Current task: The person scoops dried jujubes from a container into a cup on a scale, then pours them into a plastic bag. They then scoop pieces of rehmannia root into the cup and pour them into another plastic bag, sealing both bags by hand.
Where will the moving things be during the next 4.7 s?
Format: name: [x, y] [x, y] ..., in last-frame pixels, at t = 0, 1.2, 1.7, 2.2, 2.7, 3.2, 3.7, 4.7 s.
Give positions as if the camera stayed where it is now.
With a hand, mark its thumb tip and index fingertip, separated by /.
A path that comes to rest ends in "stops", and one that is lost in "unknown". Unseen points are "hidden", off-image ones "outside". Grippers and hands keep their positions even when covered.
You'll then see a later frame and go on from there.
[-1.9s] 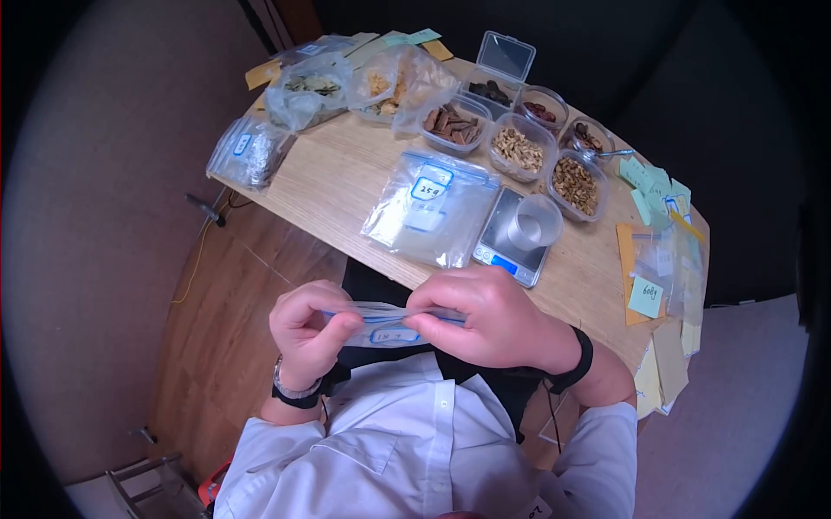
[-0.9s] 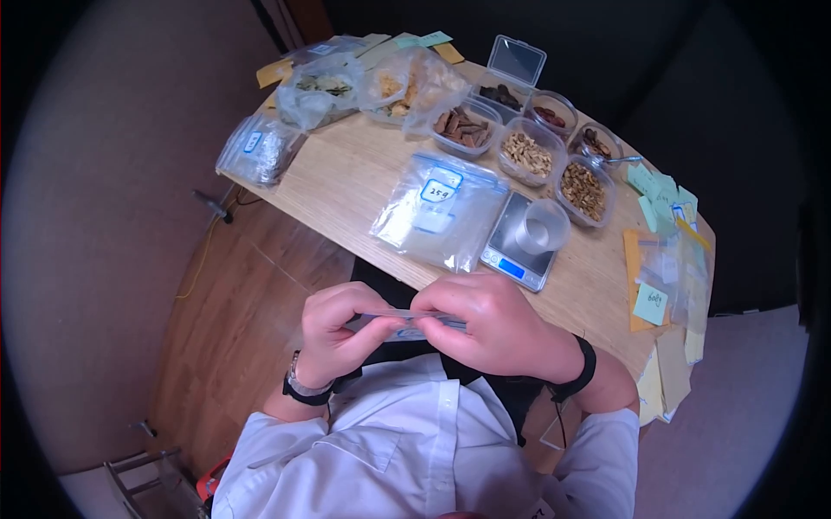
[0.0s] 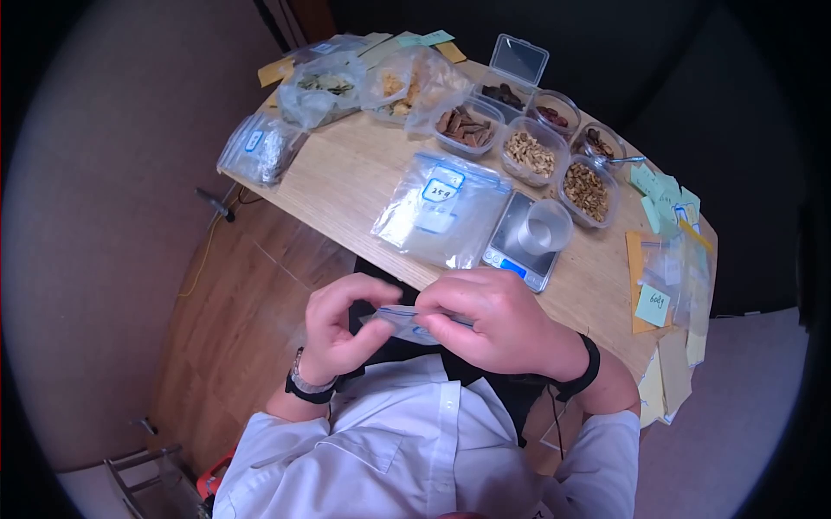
clear zip bag with blue label and dried fruit: [406, 324] [420, 336] [414, 321] [405, 361] [390, 355] [305, 335] [376, 357] [402, 372]
left hand: [392, 312]/[390, 303] [416, 333]/[419, 327] [406, 334]/[406, 323] [405, 355]/[393, 354] [328, 345]/[332, 344] [204, 319]/[237, 316] [335, 350]/[340, 348] [390, 395]/[363, 390]
right hand: [428, 320]/[427, 315] [422, 325]/[424, 318] [428, 314]/[430, 308] [420, 353]/[419, 346] [443, 340]/[437, 335] [460, 308]/[463, 306] [432, 353]/[428, 333] [441, 391]/[456, 383]

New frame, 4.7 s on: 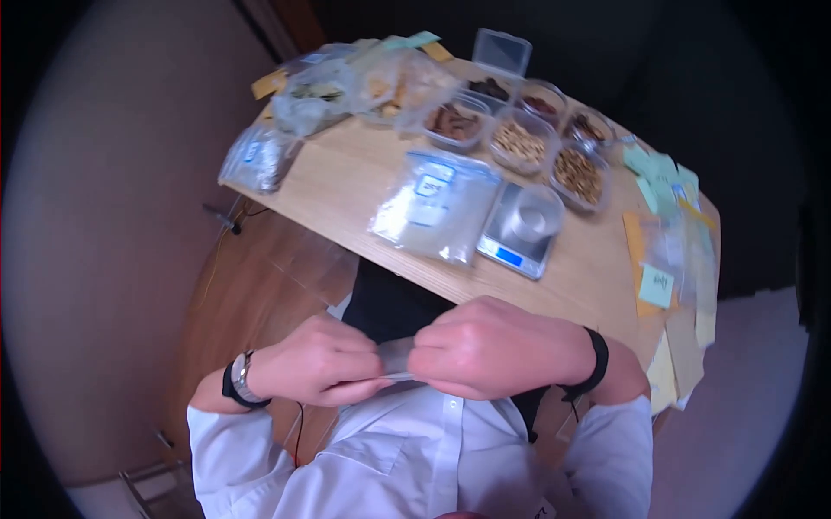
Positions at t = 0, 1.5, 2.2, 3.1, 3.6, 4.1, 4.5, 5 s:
clear zip bag with blue label and dried fruit: [396, 359] [348, 306] [267, 176] [274, 161] [270, 158] stops
left hand: [386, 383]/[359, 379] [323, 318]/[324, 313] [247, 161]/[252, 164] [249, 149]/[240, 140] [286, 164]/[262, 141] [358, 183]/[359, 169] [359, 180]/[360, 178] [358, 182]/[359, 182]
right hand: [435, 376]/[449, 367] [452, 447]/[450, 433] [400, 334]/[413, 331] [401, 334]/[412, 330] [404, 332]/[414, 329] [404, 333]/[416, 329] [400, 328]/[407, 327] [549, 283]/[547, 275]

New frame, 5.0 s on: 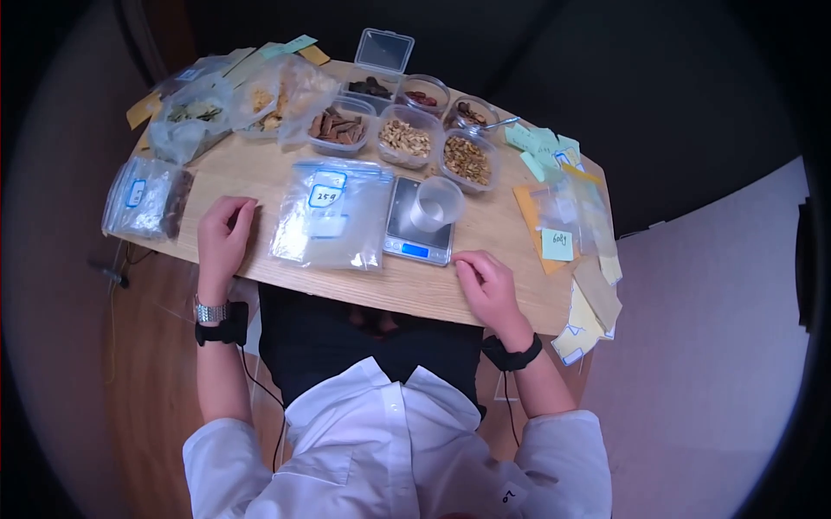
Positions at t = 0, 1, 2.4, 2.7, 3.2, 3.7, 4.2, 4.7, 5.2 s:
metal spoon: [499, 125] [499, 125] [502, 124] [498, 120] [498, 116] [496, 105] [485, 105] [452, 73] [441, 96]
left hand: [250, 205]/[251, 205] [249, 205]/[249, 205] [285, 168]/[286, 152] [431, 98]/[419, 60] [422, 99]/[417, 65] [402, 92]/[399, 75] [409, 124]/[413, 96] [407, 121]/[415, 93] [407, 118]/[408, 93]
right hand: [461, 266]/[457, 259] [467, 257]/[463, 254] [518, 114]/[519, 123] [507, 116]/[507, 124] [515, 110]/[514, 119] [522, 103]/[519, 111] [510, 103]/[507, 110] [471, 71]/[472, 73] [448, 89]/[447, 99]

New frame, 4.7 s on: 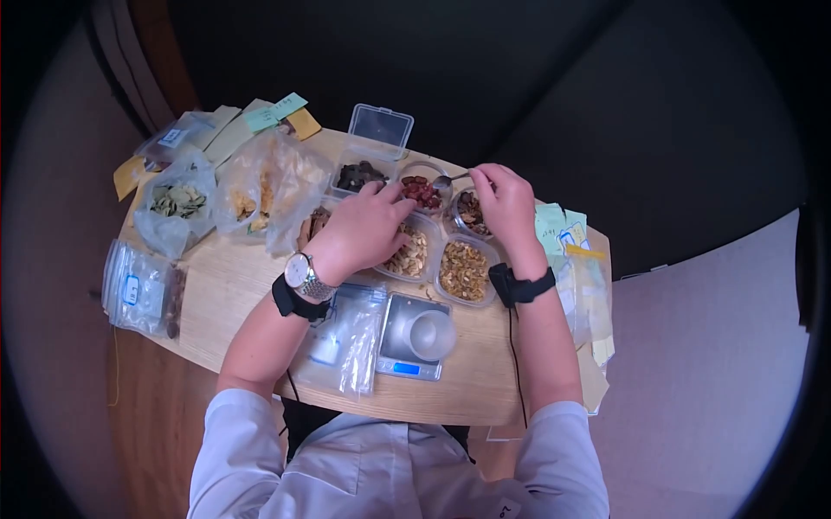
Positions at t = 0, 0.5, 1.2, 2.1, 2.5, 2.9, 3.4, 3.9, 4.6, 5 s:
metal spoon: [454, 179] [442, 191] [446, 183] [471, 241] [440, 189] [437, 188] [468, 196] [460, 307] [434, 181] [430, 186]
left hand: [401, 237]/[412, 199] [402, 234]/[404, 198] [401, 232]/[404, 196] [400, 235]/[406, 200] [399, 232]/[402, 198] [398, 230]/[401, 193] [395, 217]/[397, 193] [398, 230]/[404, 195] stops
right hand: [477, 172]/[478, 171] [451, 180]/[449, 190] [470, 169]/[466, 183] [506, 238]/[507, 237] [459, 177]/[460, 181] [455, 177]/[451, 188] [501, 187]/[494, 198] [492, 298]/[492, 298] [449, 169]/[452, 169] [445, 172]/[443, 182]

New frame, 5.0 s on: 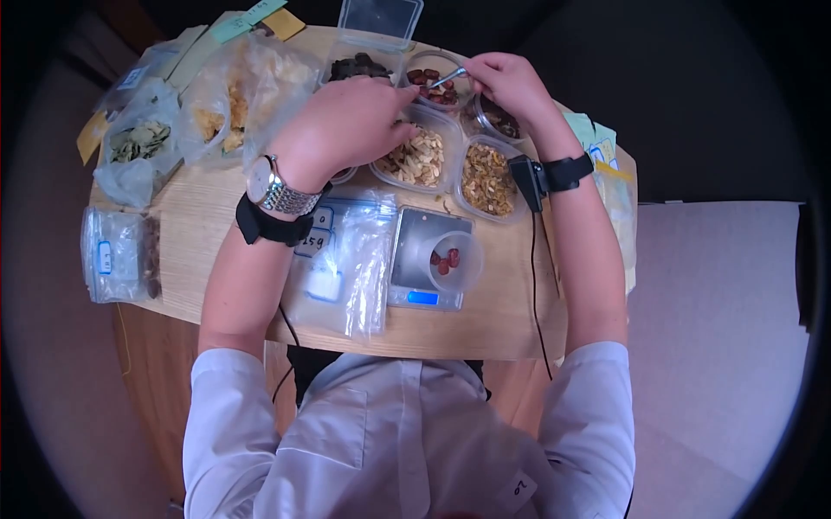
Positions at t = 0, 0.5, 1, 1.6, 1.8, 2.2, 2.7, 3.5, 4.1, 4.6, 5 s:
metal spoon: [447, 78] [493, 80] [504, 217] [475, 80] [456, 86] [453, 80] [519, 106] [482, 76] [443, 86] [486, 84] [518, 213]
right hand: [464, 63]/[461, 76] [525, 68]/[516, 80] [552, 200]/[545, 204] [497, 67]/[502, 56] [467, 76]/[469, 82] [478, 69]/[472, 80] [555, 96]/[543, 109] [516, 73]/[519, 68] [469, 70]/[465, 82] [520, 74]/[510, 86] [563, 191]/[556, 199]

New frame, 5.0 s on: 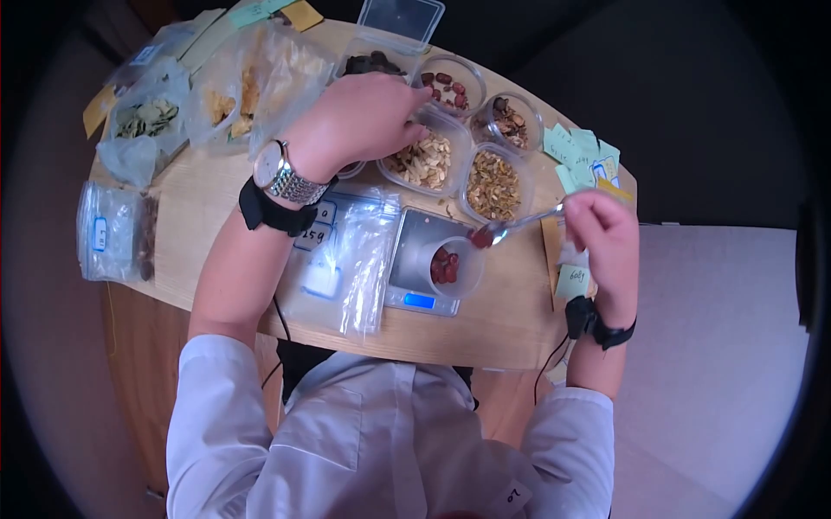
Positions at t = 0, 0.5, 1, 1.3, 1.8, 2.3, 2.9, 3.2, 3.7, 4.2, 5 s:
metal spoon: [522, 222] [497, 95] [455, 92] [464, 85] [484, 87] [508, 224] [475, 95] [460, 98] [477, 86] [538, 176] [465, 85]
right hand: [568, 204]/[560, 211] [538, 92]/[537, 84] [475, 83]/[471, 94] [496, 78]/[488, 87] [520, 81]/[511, 92] [557, 219]/[552, 219] [494, 83]/[496, 82] [478, 89]/[473, 101] [510, 82]/[502, 93] [581, 165]/[569, 176] [500, 74]/[500, 78]

